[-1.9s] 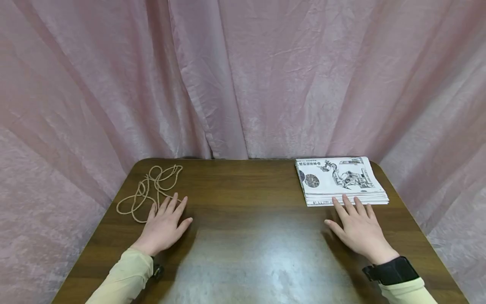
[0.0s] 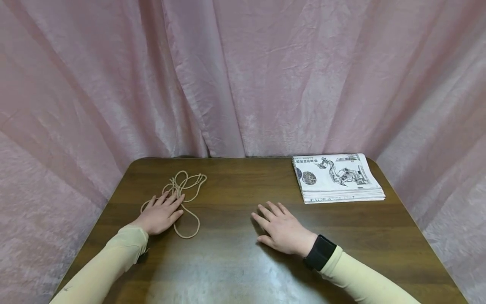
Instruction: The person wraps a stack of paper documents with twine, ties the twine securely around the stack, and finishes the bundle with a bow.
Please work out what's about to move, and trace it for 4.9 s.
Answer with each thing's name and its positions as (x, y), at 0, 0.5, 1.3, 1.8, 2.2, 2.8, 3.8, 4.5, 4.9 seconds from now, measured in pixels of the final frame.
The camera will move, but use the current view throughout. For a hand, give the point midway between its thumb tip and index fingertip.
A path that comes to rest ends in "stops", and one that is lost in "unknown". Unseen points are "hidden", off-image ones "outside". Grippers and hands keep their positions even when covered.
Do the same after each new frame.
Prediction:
beige twine: (181, 196) (205, 208) (199, 209) (213, 251) (235, 237) (248, 224) stops
left hand: (183, 203) (192, 206) (170, 203) (162, 204) (155, 207) (141, 212) (148, 216) (154, 227) (143, 234)
right hand: (252, 226) (251, 223) (215, 228) (262, 231) (316, 240) (371, 236) (345, 221) (346, 221) (350, 230)

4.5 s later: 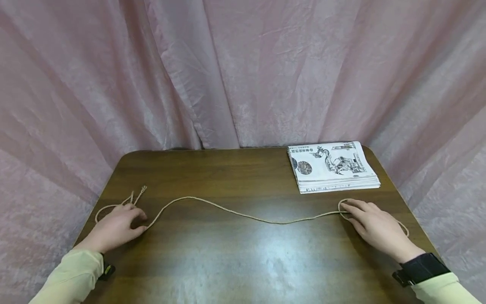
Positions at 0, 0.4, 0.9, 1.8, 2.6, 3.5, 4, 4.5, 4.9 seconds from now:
beige twine: (245, 215) (245, 217) (247, 229) (250, 226) (253, 222) (253, 225) (261, 237) stops
left hand: (146, 223) (136, 231) (131, 229) (134, 225) (130, 224) (131, 228) (158, 205) (225, 200) (273, 206)
right hand: (342, 211) (346, 220) (363, 229) (371, 225) (369, 220) (364, 220) (360, 197) (353, 179) (351, 172)

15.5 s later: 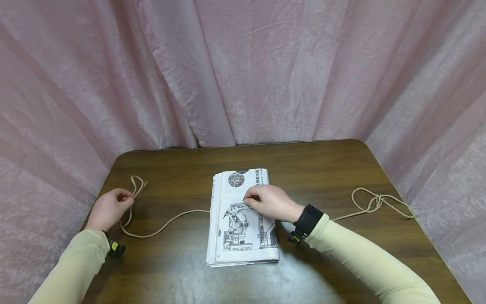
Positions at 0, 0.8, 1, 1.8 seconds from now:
beige twine: (197, 211) (200, 212) (204, 201) (239, 182)
left hand: (131, 197) (198, 172) (211, 174) (221, 188)
right hand: (242, 201) (244, 174) (239, 168) (276, 141)

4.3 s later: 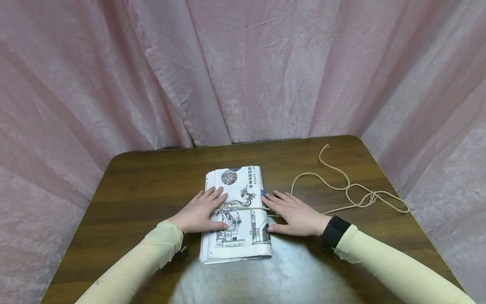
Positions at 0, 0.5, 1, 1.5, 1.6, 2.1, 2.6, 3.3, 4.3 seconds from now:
beige twine: (267, 209) (259, 205) (269, 201) (269, 201) (269, 200) (270, 200) (269, 201) (272, 201) (249, 186)
stack of folded newspapers: (235, 212) (224, 207) stops
left hand: (226, 208) (215, 204) (222, 202) (260, 221) (266, 226) (270, 229) (271, 226) (256, 181) (215, 137)
right hand: (262, 212) (251, 205) (309, 190) (353, 198) (355, 201) (359, 203) (359, 181) (321, 154) (277, 163)

